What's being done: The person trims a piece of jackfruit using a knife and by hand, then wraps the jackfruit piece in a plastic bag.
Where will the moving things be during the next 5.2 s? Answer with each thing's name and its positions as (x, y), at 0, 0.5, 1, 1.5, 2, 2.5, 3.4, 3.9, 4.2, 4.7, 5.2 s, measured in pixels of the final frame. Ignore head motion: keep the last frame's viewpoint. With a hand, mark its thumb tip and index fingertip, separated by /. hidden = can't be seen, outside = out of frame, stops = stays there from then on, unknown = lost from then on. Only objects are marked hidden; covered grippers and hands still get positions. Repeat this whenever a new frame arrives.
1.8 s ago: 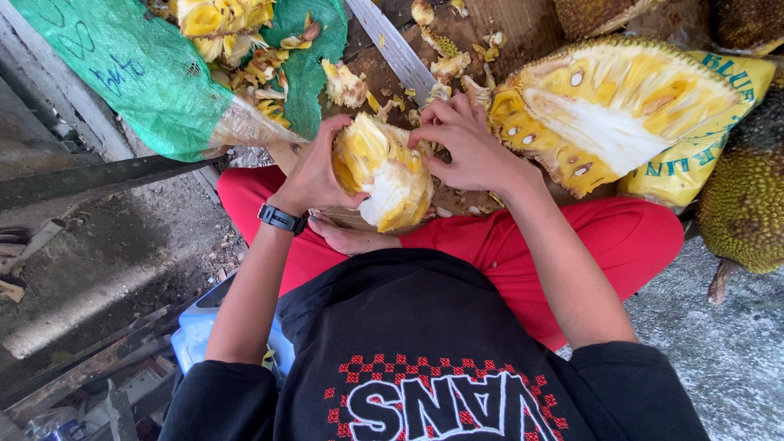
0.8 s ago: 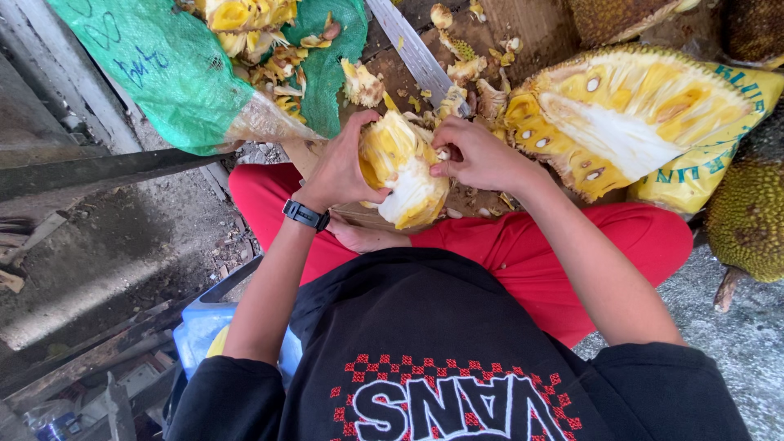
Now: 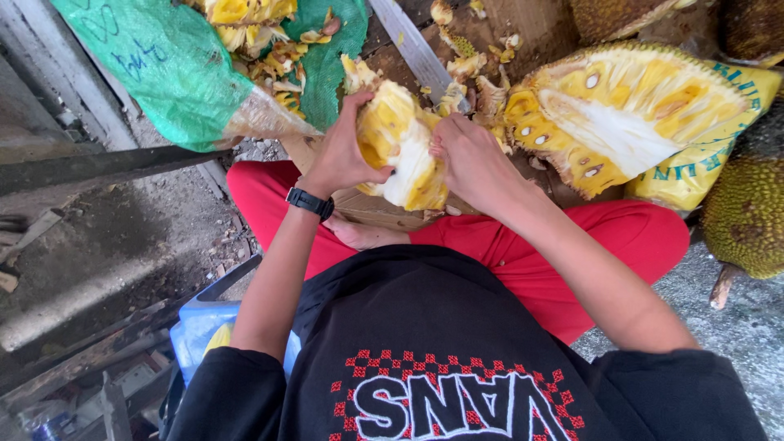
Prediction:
small cut jackfruit chunk: (402, 147) (398, 162) (395, 174) (395, 181) (396, 176) (396, 170) (396, 173) (393, 160) (396, 159) (394, 161) (390, 156)
left hand: (392, 169)/(370, 94) (382, 183)/(360, 112) (381, 196)/(356, 129) (381, 200)/(362, 132) (383, 196)/(368, 128) (382, 189)/(362, 120) (383, 190)/(372, 119) (383, 179)/(362, 109) (382, 179)/(361, 110) (381, 181)/(367, 111) (379, 171)/(365, 102)
right hand: (443, 150)/(443, 149) (424, 159)/(430, 145) (421, 146)/(410, 140) (406, 191)/(393, 159) (406, 190)/(412, 160) (437, 138)/(450, 135) (417, 168)/(426, 156) (441, 147)/(435, 161) (453, 120)/(432, 101) (403, 149)/(396, 123) (400, 132)/(397, 115)

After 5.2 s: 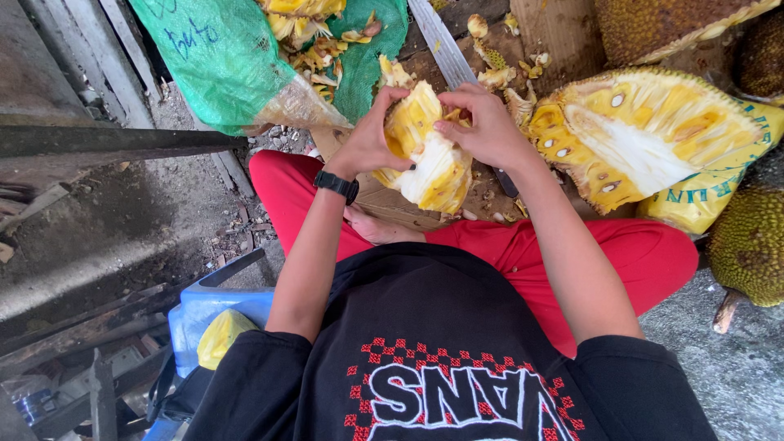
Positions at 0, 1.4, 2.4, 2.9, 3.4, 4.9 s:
small cut jackfruit chunk: (425, 149) (432, 131) stops
left hand: (412, 163)/(407, 95) (412, 140)/(400, 84) (408, 148)/(377, 98) (412, 149)/(377, 101) (411, 150)/(376, 105) (399, 156)/(371, 103)
right hand: (439, 127)/(437, 110) (507, 115)/(498, 108) (441, 171)/(451, 153) (428, 181)/(434, 181) (447, 156)/(452, 158) (448, 164)/(452, 161)

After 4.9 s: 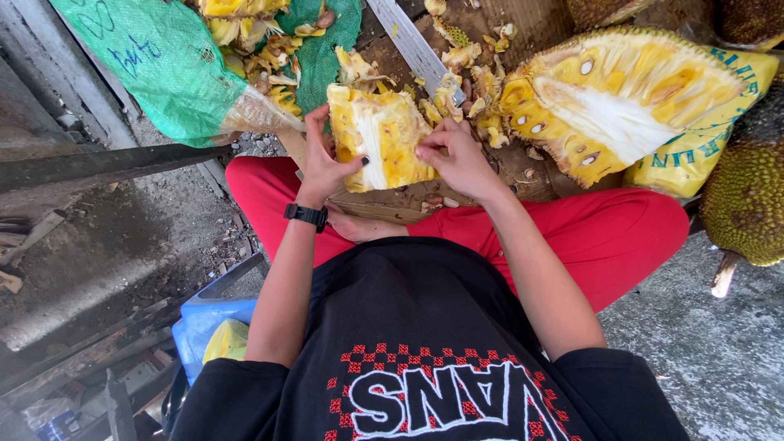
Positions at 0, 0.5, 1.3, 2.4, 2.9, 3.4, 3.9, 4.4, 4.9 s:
small cut jackfruit chunk: (379, 138) (384, 140) (383, 140) (387, 136) (380, 133) (461, 164) stops
printed pack of yellow plastic bags: (698, 138) (698, 138) (698, 138) (698, 138) (698, 138) (698, 138) (698, 138) (698, 138) outside
left hand: (366, 157)/(331, 106) (366, 160)/(332, 109) (366, 159)/(330, 112) (361, 134)/(347, 136) (364, 149)/(361, 137) (386, 179)/(391, 166) (515, 170)/(535, 129) (666, 140)/(678, 127) (751, 83)/(748, 77)
right hand: (416, 159)/(421, 155) (441, 140)/(437, 133) (442, 141)/(435, 141) (469, 139)/(469, 127) (441, 152)/(434, 122) (437, 176)/(425, 148) (590, 156)/(606, 147) (739, 142)/(748, 123) (720, 151)/(730, 136)

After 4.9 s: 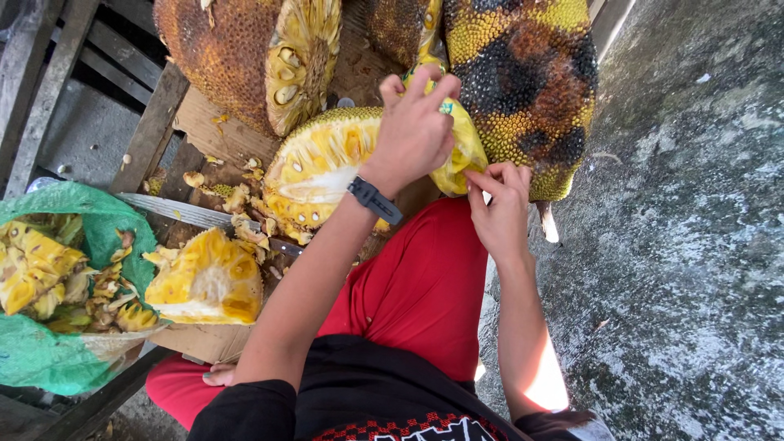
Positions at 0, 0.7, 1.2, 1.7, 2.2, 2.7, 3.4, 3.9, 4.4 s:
thin yellow plastic bag: hidden (466, 153) (518, 166) (628, 339) (379, 324) (286, 314) (265, 314) (176, 361) (221, 305)
printed pack of yellow plastic bags: (453, 132) (464, 119) (484, 142) (442, 211) (476, 256) stops
left hand: (442, 137)/(436, 135) (438, 146)/(442, 131) (463, 157)/(459, 130) (422, 174)/(429, 147) (334, 331)/(335, 320) (246, 339)/(246, 326) (217, 345)/(196, 339) (176, 374)/(125, 368) (111, 395)/(74, 373)
right hand: (471, 184)/(467, 171) (487, 153)/(482, 146) (566, 187)/(569, 188) outside (368, 375)/(415, 338) (360, 319)/(348, 280) (331, 293)/(335, 291) (287, 329)/(311, 285) (346, 219)/(346, 221)

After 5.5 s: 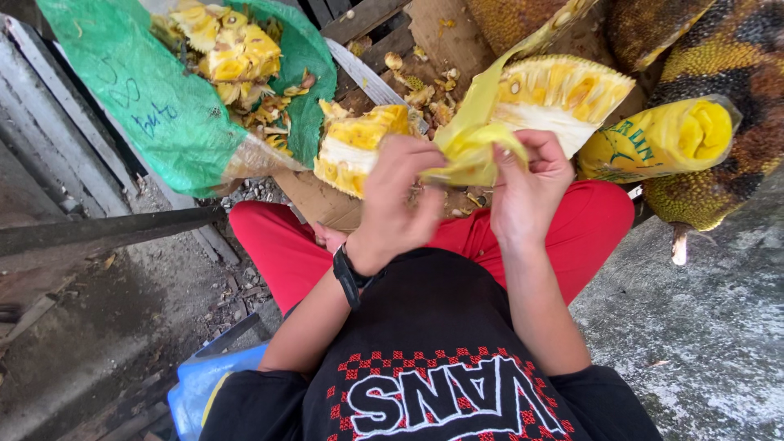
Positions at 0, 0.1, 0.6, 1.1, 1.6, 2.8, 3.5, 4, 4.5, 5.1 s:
thin yellow plastic bag: (480, 129) (481, 123) (485, 135) (447, 130) (446, 141) (289, 123) (293, 137) (299, 137) (300, 137) (320, 133)
left hand: (424, 176)/(423, 165) (467, 186)/(461, 172) (413, 177)/(417, 145) (429, 185)/(429, 168) (394, 148)/(377, 124) (253, 142)/(242, 128) (263, 155)/(251, 141) (267, 155)/(254, 141) (271, 156)/(260, 143) (287, 149)/(278, 133)
right hand: (504, 138)/(516, 133) (490, 146)/(508, 145) (530, 149)/(533, 129) (539, 142)/(564, 106) (497, 155)/(532, 112) (387, 165)/(390, 161) (375, 113)/(374, 113) (370, 123)/(368, 117) (422, 68)/(437, 74) (426, 151)/(412, 124)

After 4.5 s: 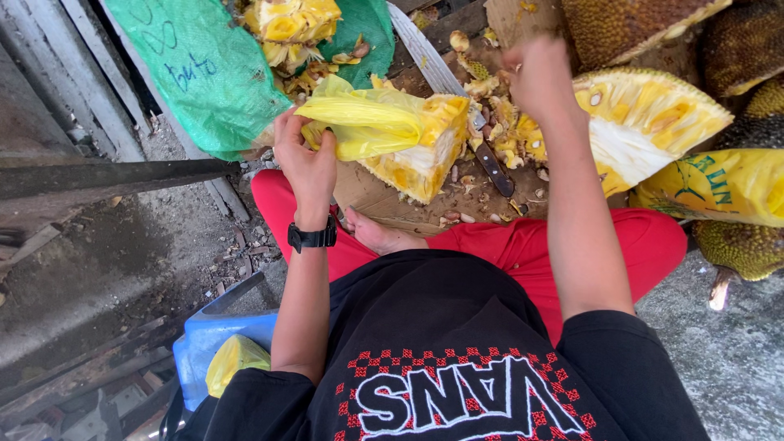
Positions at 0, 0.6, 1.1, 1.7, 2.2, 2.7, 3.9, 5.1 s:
large knife with dark handle: (446, 83) (466, 90) (504, 71) (485, 144) (479, 140) (492, 138) (501, 194) (501, 194)
thin yellow plastic bag: (358, 119) (383, 119) (382, 78) (386, 50) (414, 48) (448, 55) (484, 106) (272, 74)
left hand: (324, 134)/(315, 118) (344, 131)/(338, 112) (342, 77)/(340, 62) (346, 78)/(349, 41) (429, 114)/(437, 93) (472, 116)/(474, 115) (390, 140)/(446, 148) (235, 115)/(240, 103)
right hand: (501, 62)/(517, 72) (482, 151)/(474, 121) (533, 148)/(535, 101) (554, 214)/(530, 171) (520, 199)/(505, 153) (519, 192)/(511, 146) (499, 77)/(483, 57) (415, 159)/(417, 85)

